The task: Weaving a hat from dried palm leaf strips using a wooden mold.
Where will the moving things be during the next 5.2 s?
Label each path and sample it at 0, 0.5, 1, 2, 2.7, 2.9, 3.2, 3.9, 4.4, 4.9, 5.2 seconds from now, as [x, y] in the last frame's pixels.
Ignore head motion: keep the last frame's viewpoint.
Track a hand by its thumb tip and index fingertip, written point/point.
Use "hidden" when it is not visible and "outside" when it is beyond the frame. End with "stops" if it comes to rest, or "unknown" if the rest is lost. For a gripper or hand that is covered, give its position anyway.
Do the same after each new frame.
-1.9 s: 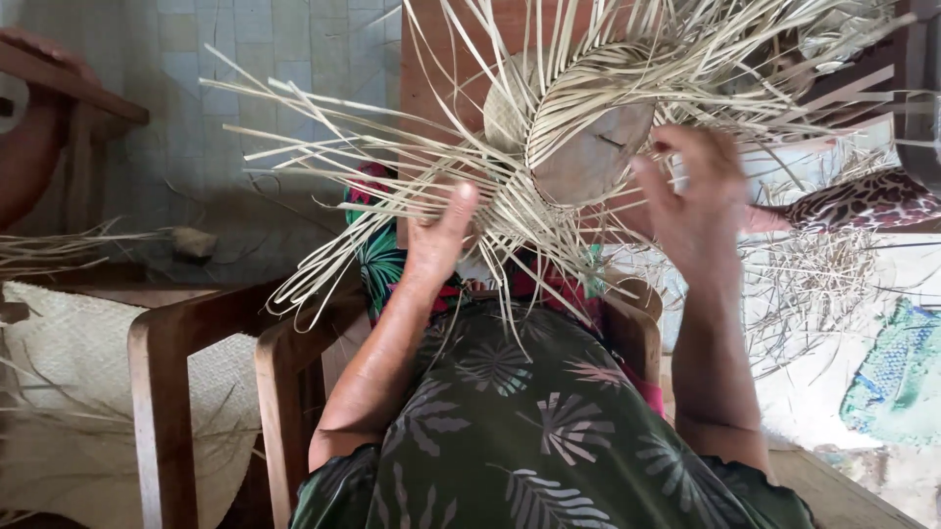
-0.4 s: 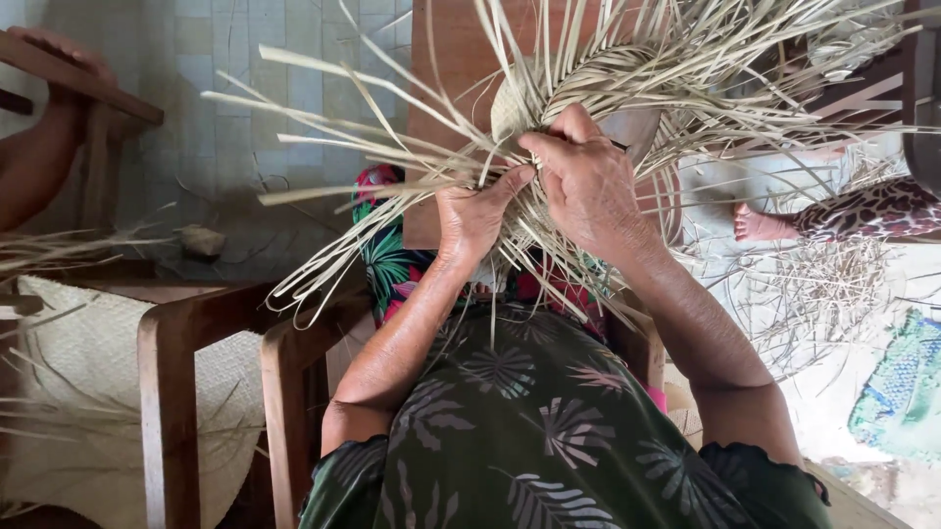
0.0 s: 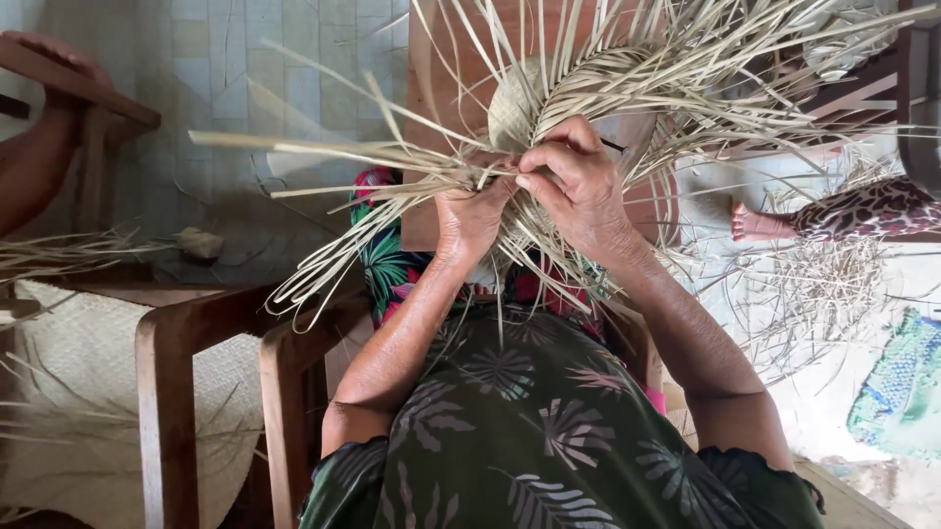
partly woven palm leaf hat on wooden mold: [573, 132] [571, 139] [563, 137] [549, 137] stops
left hand: [530, 169]/[521, 166] [513, 162]/[501, 164] [491, 207]/[484, 188] [477, 216]/[476, 217] [475, 220]/[467, 241] [470, 228]/[462, 240] [463, 241]/[461, 221] [478, 224]/[481, 227] [472, 213]/[473, 238] [478, 213]/[478, 228] [477, 211]/[478, 220]
right hand: [517, 173]/[518, 167] [469, 269]/[475, 273] [502, 227]/[490, 208] [517, 224]/[516, 267] [462, 214]/[470, 210] [469, 221]/[473, 227] [473, 206]/[481, 220] [466, 205]/[476, 219] [484, 229]/[487, 225] [478, 214]/[481, 215] [480, 206]/[481, 203]

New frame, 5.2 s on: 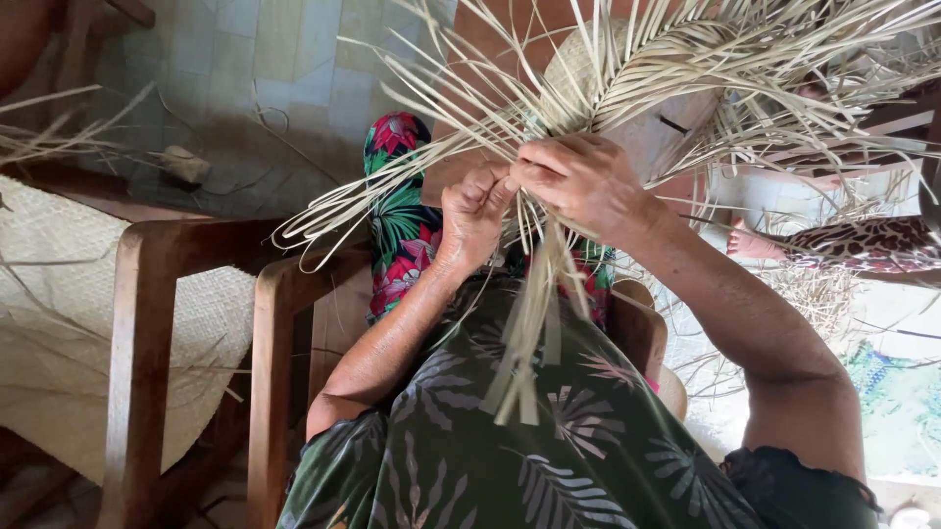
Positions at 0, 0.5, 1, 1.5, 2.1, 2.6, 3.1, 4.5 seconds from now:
left hand: [521, 174]/[520, 184] [513, 177]/[521, 188] [529, 174]/[512, 198] [515, 175]/[505, 190] [479, 167]/[502, 167] [523, 162]/[513, 193] [528, 178]/[500, 193] [523, 172]/[490, 201]
right hand: [523, 171]/[524, 167] [516, 171]/[511, 170] [532, 162]/[534, 166] [530, 165]/[531, 169] [513, 161]/[511, 160] [532, 185]/[540, 201] [524, 169]/[539, 166] [512, 155]/[530, 160]

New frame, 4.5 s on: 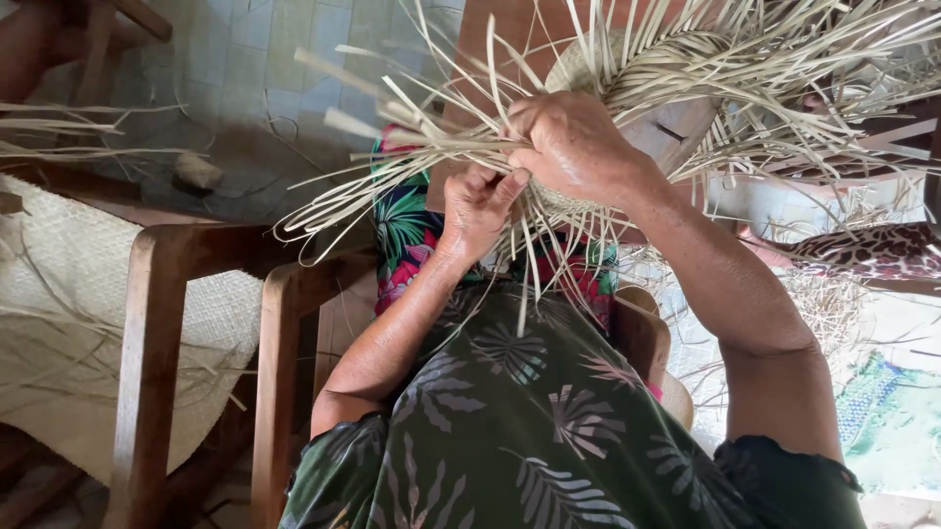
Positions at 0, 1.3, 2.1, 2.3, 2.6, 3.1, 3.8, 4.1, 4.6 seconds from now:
left hand: [523, 177]/[491, 205] [532, 172]/[532, 173] [539, 159]/[538, 158] [531, 167]/[528, 168] [544, 176]/[551, 175] [534, 162]/[535, 158] [539, 155]/[541, 156] [543, 158]/[546, 144] [544, 157]/[540, 159]
right hand: [512, 160]/[530, 165] [525, 172]/[529, 167] [547, 168]/[543, 171] [535, 155]/[537, 157] [528, 152]/[530, 151] [551, 154]/[547, 145] [544, 154]/[542, 164] [526, 124]/[535, 136] [525, 129]/[526, 140]

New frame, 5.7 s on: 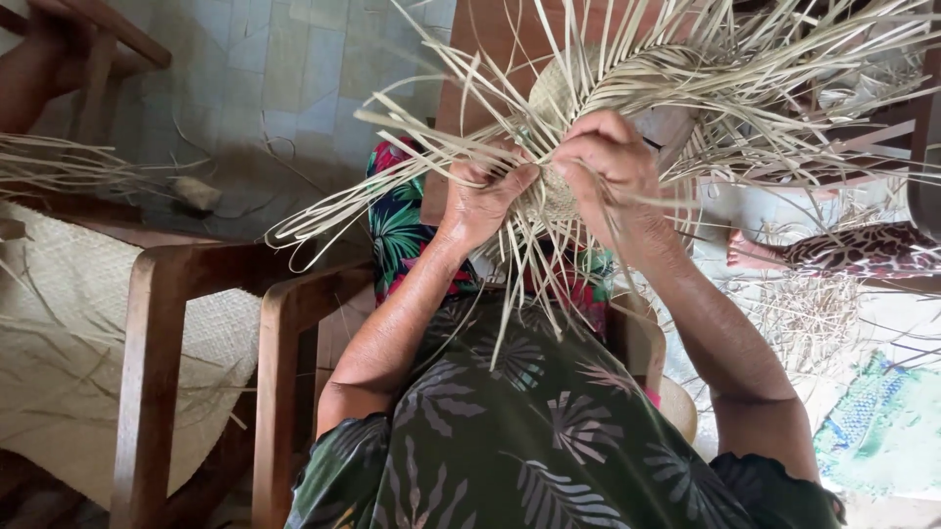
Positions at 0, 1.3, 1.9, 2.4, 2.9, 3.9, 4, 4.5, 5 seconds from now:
left hand: [536, 170]/[533, 163] [535, 165]/[532, 152] [542, 162]/[535, 161] [536, 164]/[532, 168] [539, 158]/[541, 162] [549, 155]/[542, 170] [549, 152]/[551, 153] [551, 154]/[546, 155] [559, 151]/[554, 154]
right hand: [556, 153]/[558, 164] [515, 144]/[523, 142] [551, 179]/[538, 165] [539, 156]/[543, 160] [537, 159]/[543, 163] [536, 123]/[544, 132] [534, 131]/[541, 130] [569, 153]/[563, 153] [571, 151]/[568, 160]

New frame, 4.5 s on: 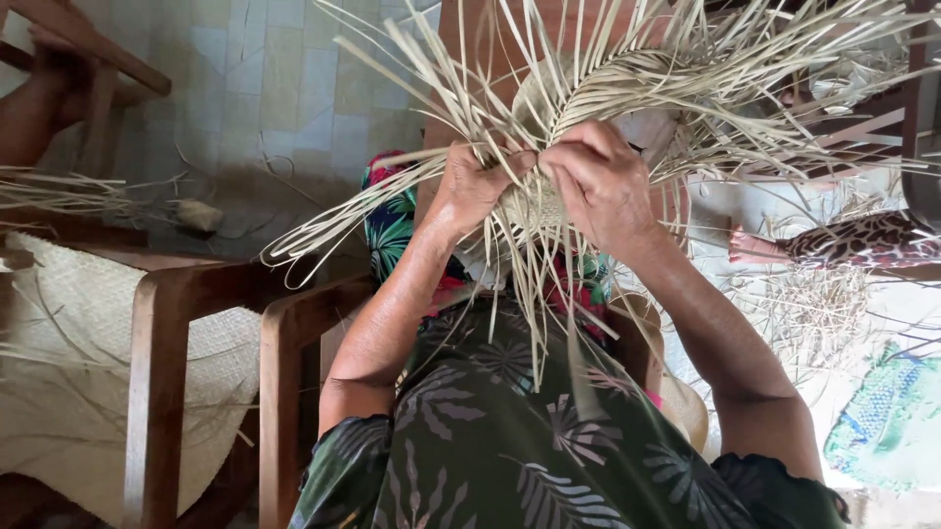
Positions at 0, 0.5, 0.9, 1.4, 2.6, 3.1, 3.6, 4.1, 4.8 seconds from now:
left hand: [535, 162]/[530, 163] [541, 159]/[536, 162] [535, 163]/[527, 176] [532, 158]/[529, 160] [548, 164]/[539, 154] [535, 153]/[535, 148] [542, 162]/[539, 144] [542, 153]/[533, 159] [548, 158]/[532, 156]
right hand: [553, 160]/[546, 161] [555, 158]/[552, 167] [526, 158]/[531, 156] [537, 138]/[529, 135] [555, 161]/[553, 162] [513, 113]/[533, 111] [535, 160]/[547, 147] [541, 152]/[551, 164] [580, 162]/[596, 161]

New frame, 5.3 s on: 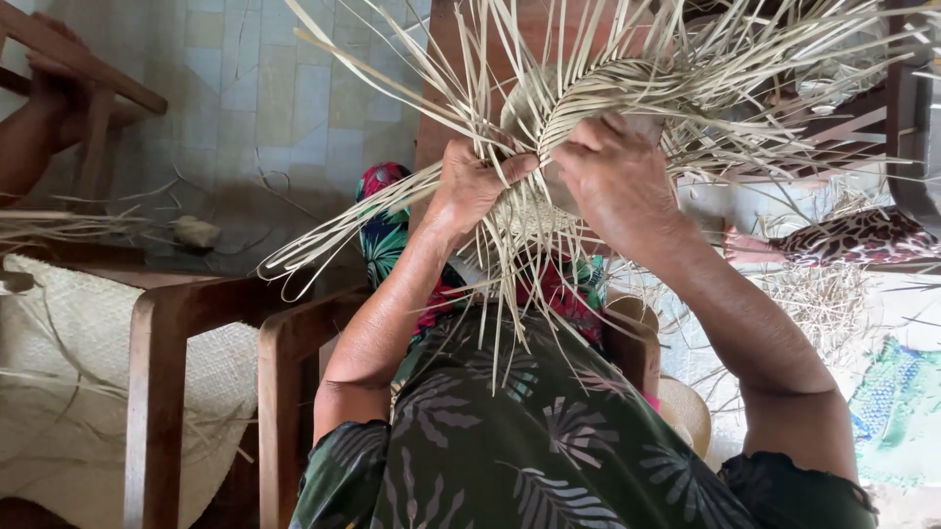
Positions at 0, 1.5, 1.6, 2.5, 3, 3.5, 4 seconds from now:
left hand: [536, 162]/[519, 160] [486, 184]/[477, 178] [537, 159]/[522, 156] [524, 150]/[512, 157] [514, 185]/[508, 180] [494, 187]/[492, 180] [490, 201]/[489, 181]
right hand: [563, 163]/[564, 162] [455, 276]/[481, 269] [473, 282]/[507, 277] [448, 245]/[476, 250] [414, 265]/[435, 258] [515, 179]/[512, 155] [527, 171]/[541, 136]

